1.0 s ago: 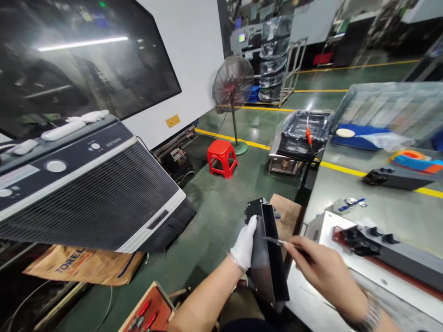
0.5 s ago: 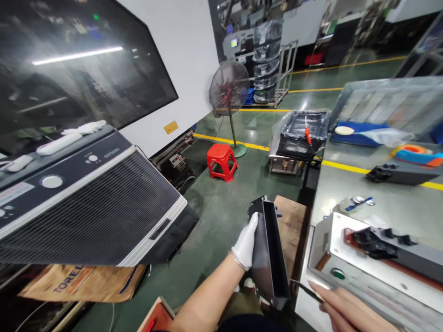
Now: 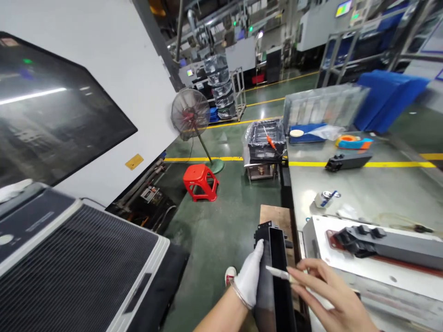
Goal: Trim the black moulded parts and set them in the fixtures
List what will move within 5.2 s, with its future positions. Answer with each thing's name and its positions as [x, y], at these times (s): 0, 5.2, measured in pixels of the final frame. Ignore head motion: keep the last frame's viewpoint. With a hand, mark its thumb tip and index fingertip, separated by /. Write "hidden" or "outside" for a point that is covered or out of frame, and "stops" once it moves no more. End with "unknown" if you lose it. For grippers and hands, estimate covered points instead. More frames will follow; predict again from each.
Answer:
black moulded plastic housing: [273, 279] [215, 233]
slim metal trimming knife: [289, 278] [247, 230]
left hand: [262, 234]/[280, 256] [216, 204]/[230, 216]
right hand: [297, 282]/[286, 272] [245, 236]/[243, 225]

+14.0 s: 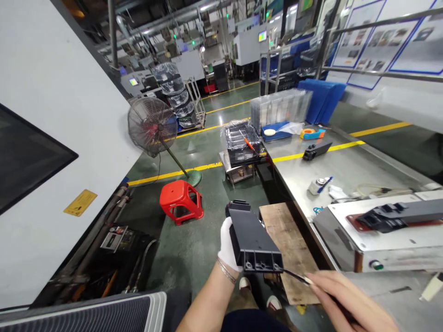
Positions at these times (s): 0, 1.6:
black moulded plastic housing: [252, 238] [214, 212]
left hand: [236, 215]/[251, 217] [208, 196]/[215, 197]

